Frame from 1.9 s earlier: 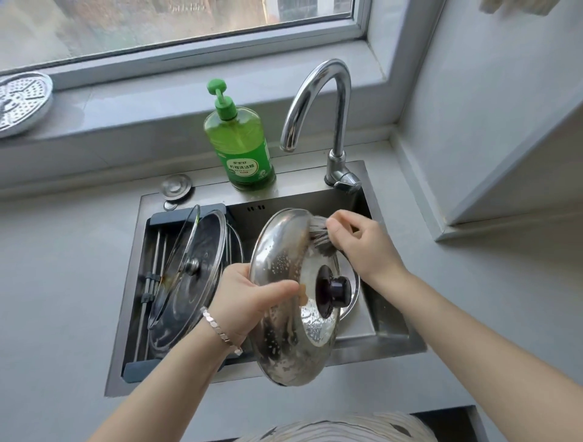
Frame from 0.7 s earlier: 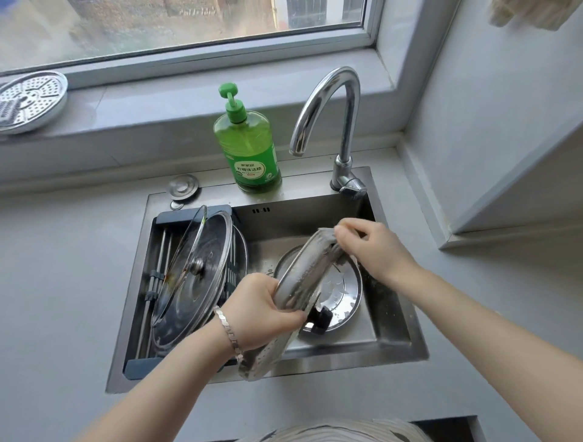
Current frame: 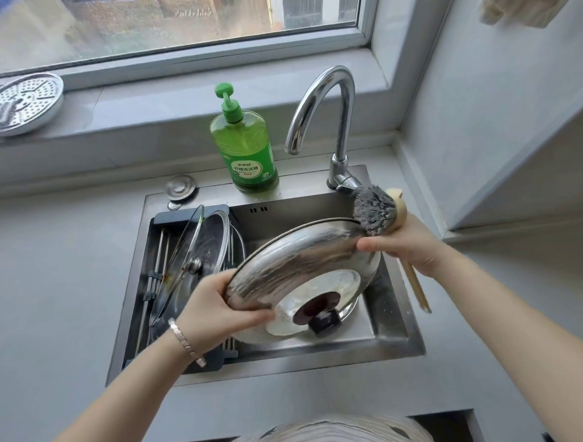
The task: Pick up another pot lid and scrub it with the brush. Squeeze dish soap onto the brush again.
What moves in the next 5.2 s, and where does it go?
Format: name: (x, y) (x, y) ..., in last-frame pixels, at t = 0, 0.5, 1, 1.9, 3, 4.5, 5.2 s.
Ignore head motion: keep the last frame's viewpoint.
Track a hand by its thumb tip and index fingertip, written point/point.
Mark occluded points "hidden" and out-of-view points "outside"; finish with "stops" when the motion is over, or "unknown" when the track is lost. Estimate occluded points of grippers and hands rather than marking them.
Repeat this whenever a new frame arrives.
steel pot lid with black knob: (305, 278) (299, 254) (282, 271) (291, 266) (272, 255) (299, 285) (272, 290)
wooden-handled dish brush: (396, 232) (368, 189) (356, 256) (349, 255) (338, 264) (377, 262) (307, 233)
left hand: (288, 325)/(269, 289) (299, 265)/(284, 268) (315, 271)/(282, 279) (291, 254)/(283, 253) (265, 224)/(253, 230) (313, 303)/(316, 300) (204, 156)/(208, 135)
right hand: (348, 256)/(355, 224) (335, 184)/(347, 160) (289, 234)/(296, 219) (301, 242)/(307, 227) (333, 245)/(338, 261) (367, 240)/(371, 254) (282, 185)/(281, 209)

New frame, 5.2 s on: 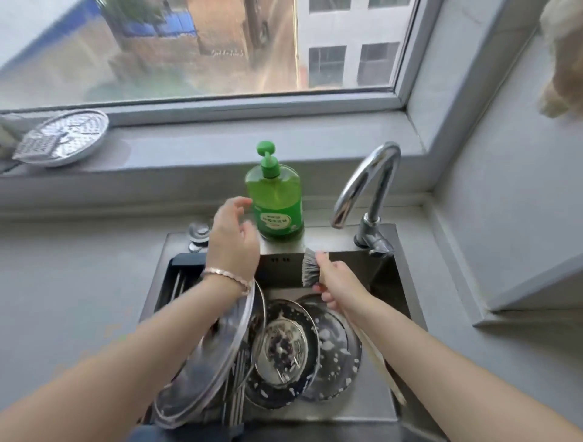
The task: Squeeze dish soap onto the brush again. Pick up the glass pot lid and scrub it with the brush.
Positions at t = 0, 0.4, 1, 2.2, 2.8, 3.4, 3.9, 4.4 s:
wooden-handled dish brush: (339, 305) (295, 248) (291, 227) (303, 302) (309, 323) (374, 314) outside (431, 394)
glass pot lid with silver knob: (197, 319) (197, 319) (197, 319) (196, 305) (157, 320) (291, 339) (302, 344) (297, 344)
left hand: (243, 220)/(249, 199) (264, 139)/(267, 137) (282, 135)/(285, 159) (228, 311)/(209, 278) (139, 275)/(143, 299) (202, 292)/(217, 321) (233, 320)/(264, 339) (226, 329)/(258, 348)
right hand: (316, 250)/(312, 274) (290, 190)/(280, 213) (277, 177)/(275, 193) (289, 286)/(290, 299) (293, 309)/(295, 316) (354, 304)/(362, 297) (318, 406)/(337, 401) (353, 348)/(361, 345)

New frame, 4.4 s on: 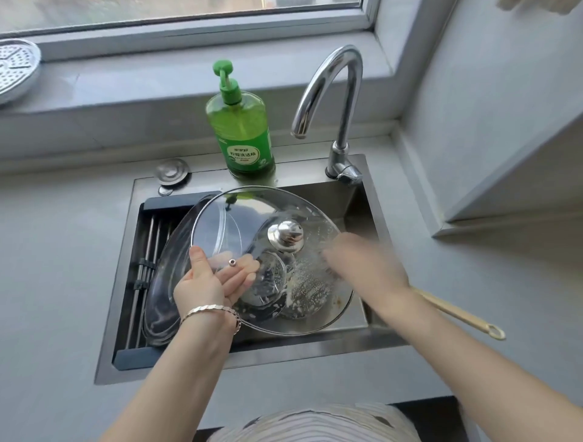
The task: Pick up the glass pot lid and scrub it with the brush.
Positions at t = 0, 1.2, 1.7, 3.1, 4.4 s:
wooden-handled dish brush: (387, 278) (298, 284) (277, 295) (274, 250) (330, 231)
glass pot lid with silver knob: (271, 261) (269, 249) (282, 257) (291, 289) (282, 287)
left hand: (198, 242)/(231, 257) (200, 231)/(234, 247) (209, 231)/(242, 252) (250, 239)/(263, 276) (222, 243)/(240, 269)
right hand: (320, 250)/(328, 248) (302, 298)/(278, 269) (292, 312)/(257, 282) (286, 267)/(261, 239) (336, 241)/(323, 217)

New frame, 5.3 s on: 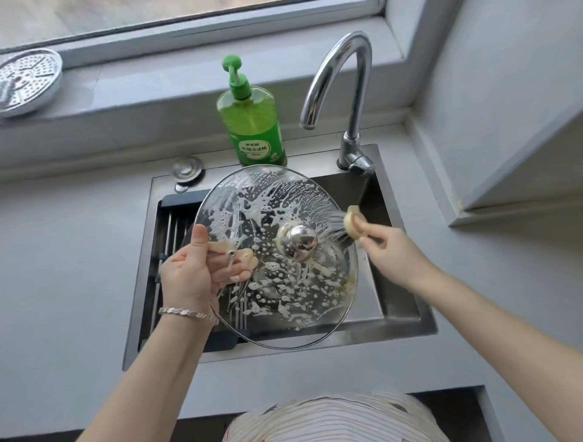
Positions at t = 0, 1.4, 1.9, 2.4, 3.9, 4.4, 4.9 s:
wooden-handled dish brush: (355, 225) (311, 242) (321, 251) (347, 233) (324, 198) (329, 214) (402, 250)
glass pot lid with silver knob: (276, 256) (247, 201) (255, 210) (266, 222) (270, 226) (279, 236) (295, 249)
left hand: (203, 223)/(229, 248) (174, 197)/(208, 217) (181, 199)/(214, 220) (191, 199)/(220, 225) (232, 198)/(255, 231) (246, 210)/(267, 242) (280, 221)/(285, 242)
right hand: (357, 237)/(347, 212) (324, 257)/(302, 227) (331, 270)/(307, 242) (352, 248)/(337, 223) (328, 207)/(317, 185) (334, 226)/(324, 198) (363, 210)/(370, 227)

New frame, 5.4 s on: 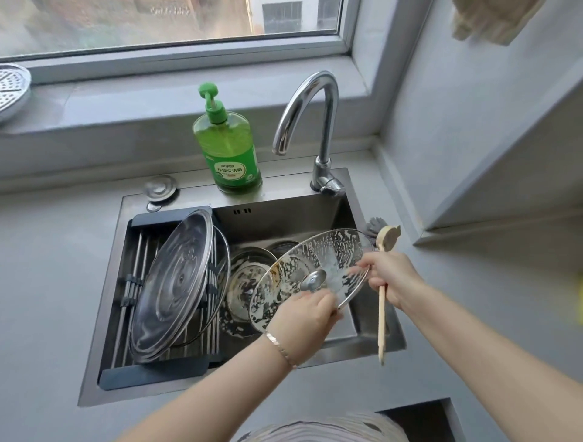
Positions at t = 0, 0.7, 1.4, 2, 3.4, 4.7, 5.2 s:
wooden-handled dish brush: (383, 273) (407, 284) (317, 251) (299, 254) (265, 250) (308, 255) (313, 270)
glass pot lid with silver knob: (311, 278) (314, 262) (292, 280) (296, 286) (295, 299) (285, 292) (280, 280)
left hand: (345, 304)/(334, 309) (279, 284)/(276, 247) (269, 337)/(258, 261) (265, 338)/(264, 263) (259, 344)/(271, 270) (254, 344)/(257, 265) (253, 337)/(255, 255)
right hand: (361, 268)/(367, 261) (383, 278)/(381, 259) (322, 262)/(305, 239) (312, 263)/(293, 242) (276, 269)/(257, 238) (319, 266)/(303, 240) (323, 281)/(307, 254)

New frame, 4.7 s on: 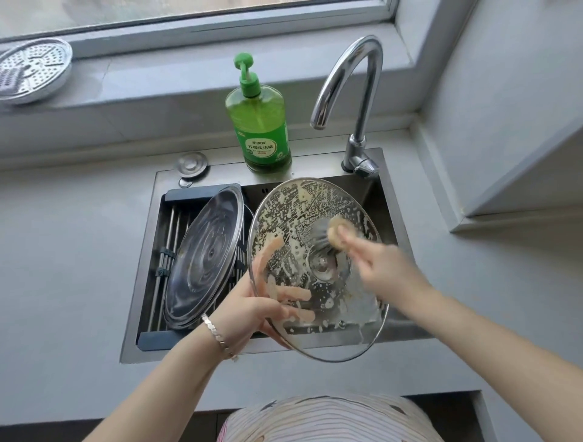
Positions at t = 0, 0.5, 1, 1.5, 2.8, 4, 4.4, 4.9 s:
wooden-handled dish brush: (341, 235) (346, 250) (425, 264) (411, 269) (337, 209) (362, 220) (357, 237) (371, 243)
glass pot lid with silver knob: (319, 270) (313, 257) (316, 254) (327, 252) (341, 295) (319, 278) (310, 265) (292, 261)
left hand: (286, 318)/(291, 241) (286, 311)/(289, 232) (291, 308)/(284, 231) (300, 289)/(285, 261) (291, 321)/(300, 243) (282, 320)/(278, 234) (278, 309)/(274, 225) (259, 308)/(251, 224)
right hand: (352, 246)/(336, 219) (356, 262)/(340, 234) (405, 238)/(412, 216) (380, 238)/(381, 246) (342, 226)/(328, 199) (368, 233)/(354, 207) (363, 253)/(347, 227) (378, 255)/(361, 232)

